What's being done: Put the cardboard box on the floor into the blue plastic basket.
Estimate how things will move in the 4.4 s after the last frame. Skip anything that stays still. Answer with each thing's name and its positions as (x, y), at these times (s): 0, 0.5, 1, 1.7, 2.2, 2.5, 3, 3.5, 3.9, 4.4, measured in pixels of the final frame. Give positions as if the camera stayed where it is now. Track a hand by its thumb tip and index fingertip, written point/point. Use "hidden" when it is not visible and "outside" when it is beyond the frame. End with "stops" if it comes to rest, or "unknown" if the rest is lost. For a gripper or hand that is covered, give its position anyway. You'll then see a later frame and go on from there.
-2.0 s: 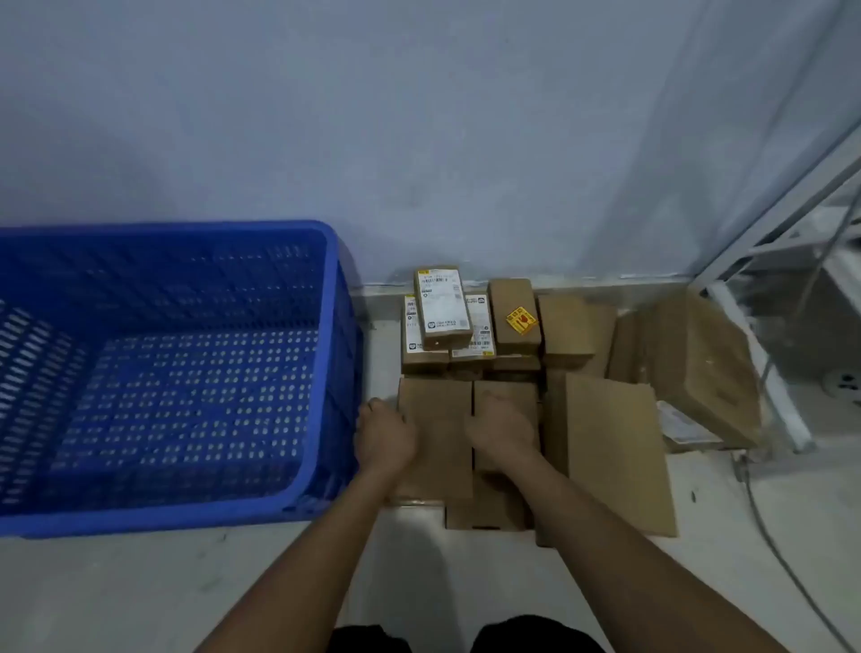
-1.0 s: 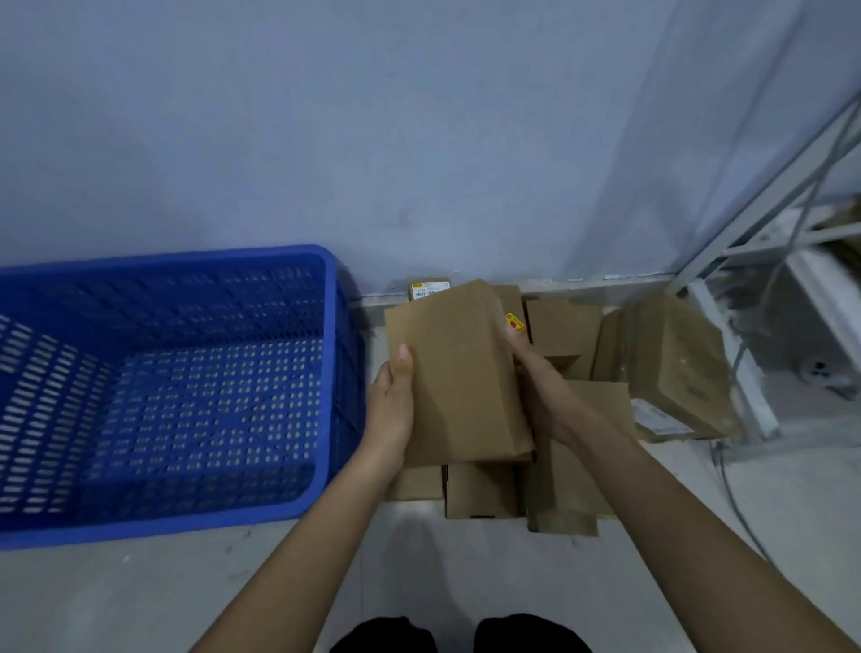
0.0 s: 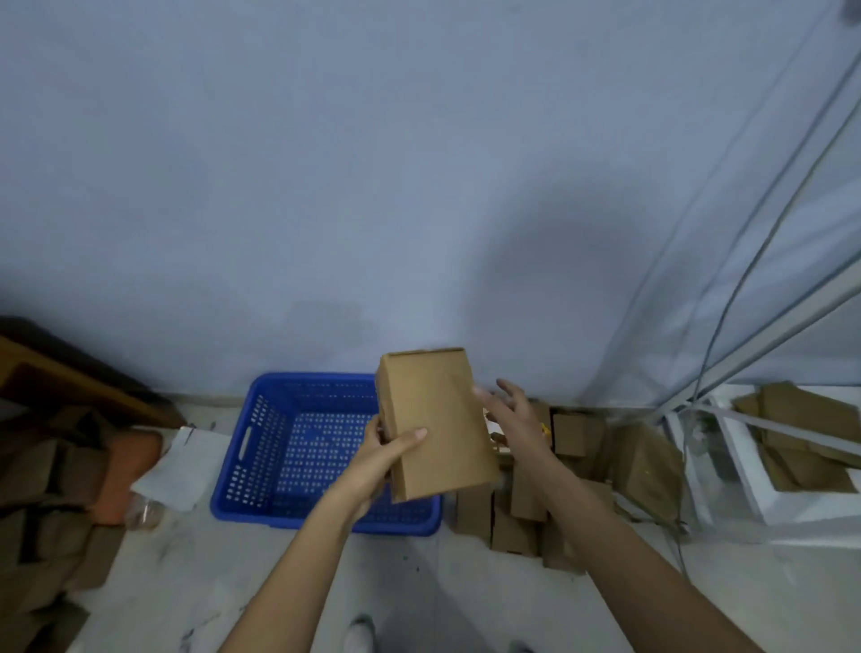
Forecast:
medium plain cardboard box: (436, 424) (287, 418) (273, 423) (306, 427) (313, 428) (308, 428) (303, 434) stops
left hand: (432, 435)/(400, 413) (238, 415)/(254, 401) (238, 415)/(232, 410) (294, 428)/(282, 423) (298, 428)/(296, 427) (290, 428)/(284, 419) (289, 423)/(286, 414) (262, 395)/(266, 385) (244, 386)/(250, 380) (414, 477)/(414, 468)
right hand: (476, 386)/(495, 375) (270, 406)/(295, 387) (265, 410)/(290, 397) (304, 428)/(321, 418) (314, 429)/(326, 422) (310, 431)/(322, 425) (307, 420)/(324, 411) (287, 410)/(309, 385) (311, 406)/(339, 387) (504, 496)/(520, 474)

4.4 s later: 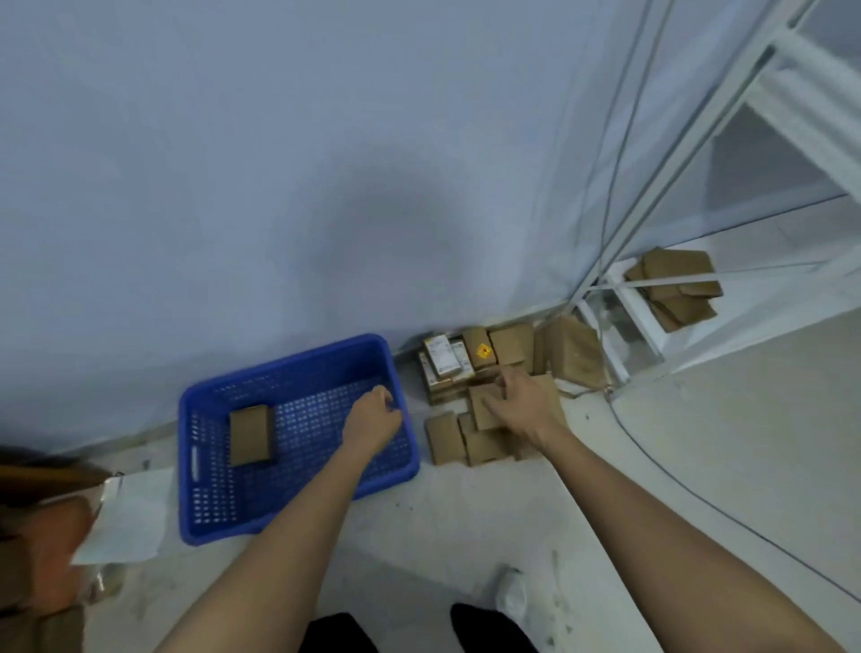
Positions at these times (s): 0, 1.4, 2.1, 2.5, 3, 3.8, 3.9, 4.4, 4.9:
large plain cardboard box: (541, 401) (541, 401) (550, 399) (529, 377) (389, 429) (277, 429) (284, 427) (303, 426) (296, 418)
left hand: (395, 413)/(393, 406) (526, 397)/(507, 397) (540, 413)/(532, 406) (520, 404)/(514, 388) (361, 465)/(348, 451) (230, 454)/(234, 449) (238, 453)/(246, 446) (273, 434)/(276, 438) (262, 424)/(265, 428)
right hand: (480, 398)/(486, 377) (563, 396)/(569, 385) (565, 391)/(570, 388) (546, 366)/(546, 351) (401, 423)/(409, 401) (280, 421)/(296, 405) (284, 418)/(301, 404) (306, 423)/(316, 414) (302, 418)/(309, 406)

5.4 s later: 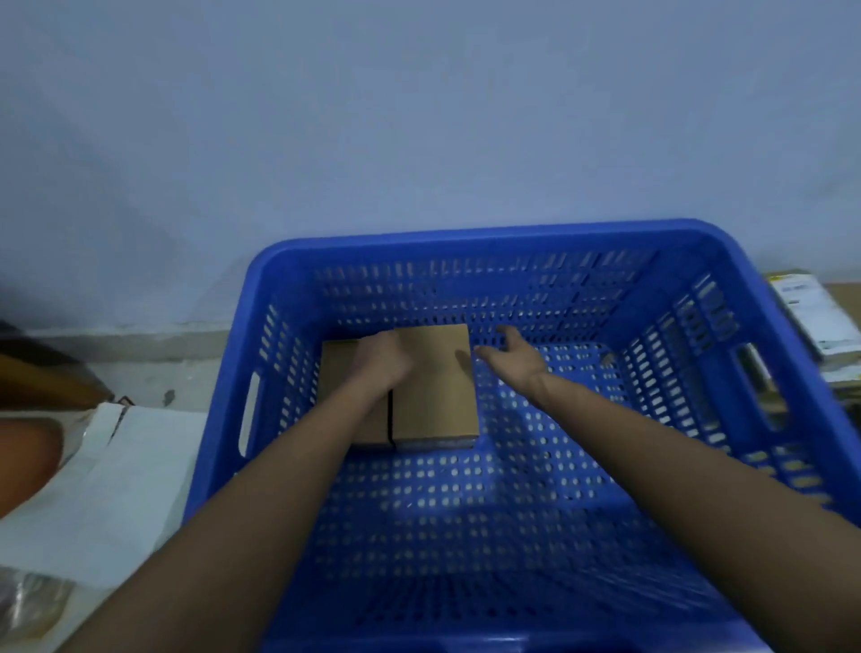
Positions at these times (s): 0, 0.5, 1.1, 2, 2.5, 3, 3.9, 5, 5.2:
left hand: (398, 355)/(404, 359) (541, 152)/(516, 154) unknown
right hand: (473, 342)/(499, 323) outside/(849, 121) unknown

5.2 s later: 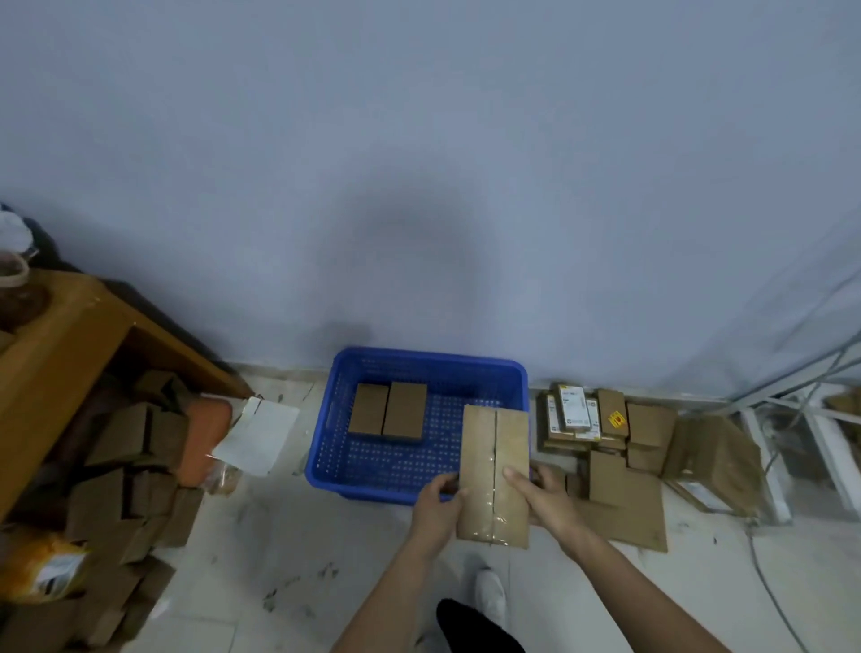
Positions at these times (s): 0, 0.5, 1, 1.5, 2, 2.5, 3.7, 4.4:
narrow taped cardboard box: (494, 475) (459, 415) (457, 408) (446, 418) (438, 416) stops
left hand: (467, 490)/(465, 478) (434, 431)/(434, 425) (443, 410)/(443, 410) (436, 416)/(436, 417) (435, 413)/(436, 414) (440, 407)/(439, 403) (711, 478)/(703, 475) (632, 481)/(612, 474)
right hand: (506, 473)/(515, 463) (469, 408)/(481, 406) (462, 404)/(468, 407) (452, 413)/(456, 413) (443, 416)/(453, 410) (463, 405)/(477, 390) (811, 479)/(816, 464) (680, 495)/(686, 490)

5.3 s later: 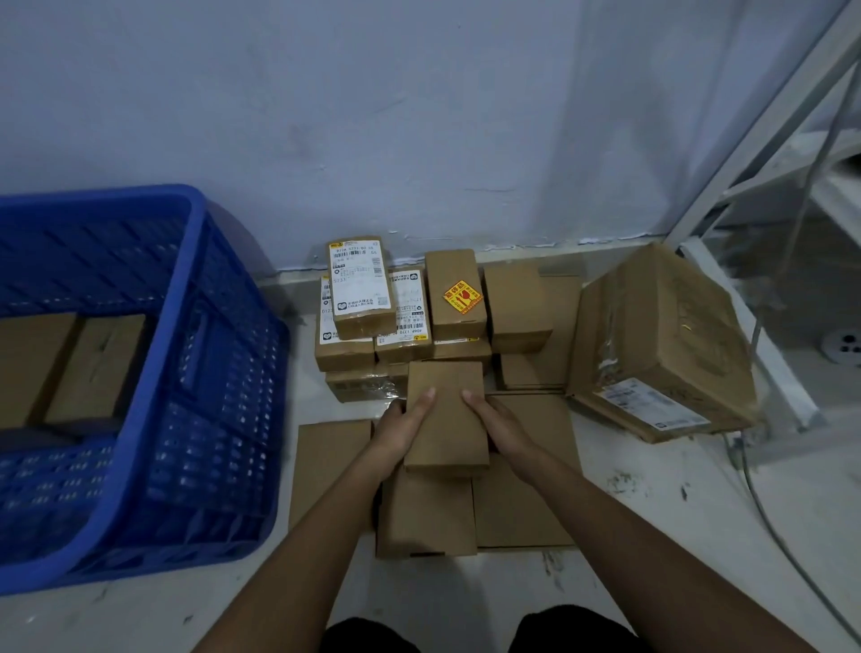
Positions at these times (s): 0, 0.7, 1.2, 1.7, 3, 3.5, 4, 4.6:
small plain cardboard box: (445, 416) hidden hidden hidden (158, 343) (160, 347) (147, 336) (147, 336)

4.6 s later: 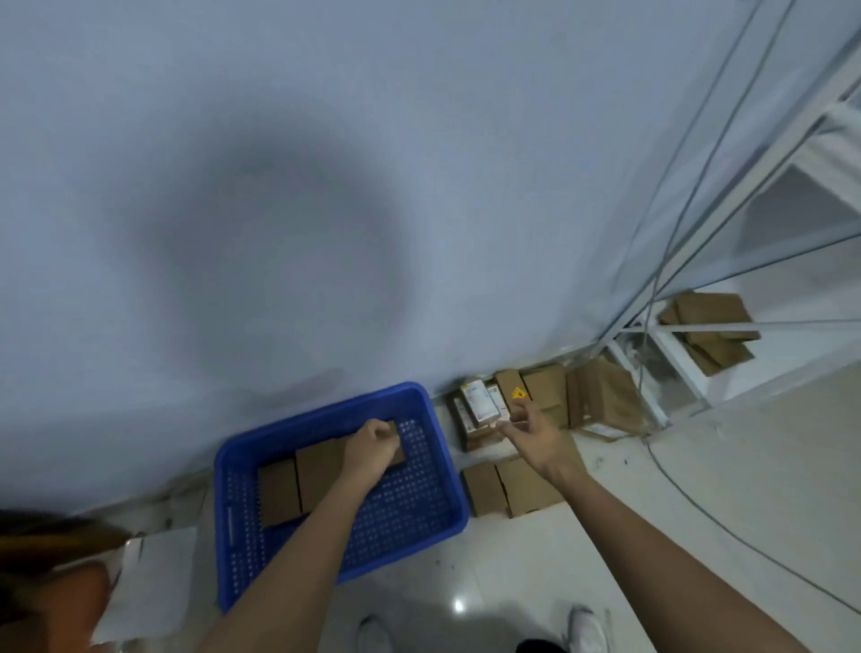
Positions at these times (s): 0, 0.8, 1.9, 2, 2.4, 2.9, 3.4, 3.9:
big printed cardboard box with shipping label: (605, 399) (605, 399) (605, 399) (603, 398) (601, 397) (599, 408) (625, 416) (480, 457)
left hand: (396, 434)/(394, 428) (612, 424)/(598, 422) unknown
right hand: (498, 424)/(509, 403) (674, 411)/(668, 389) unknown

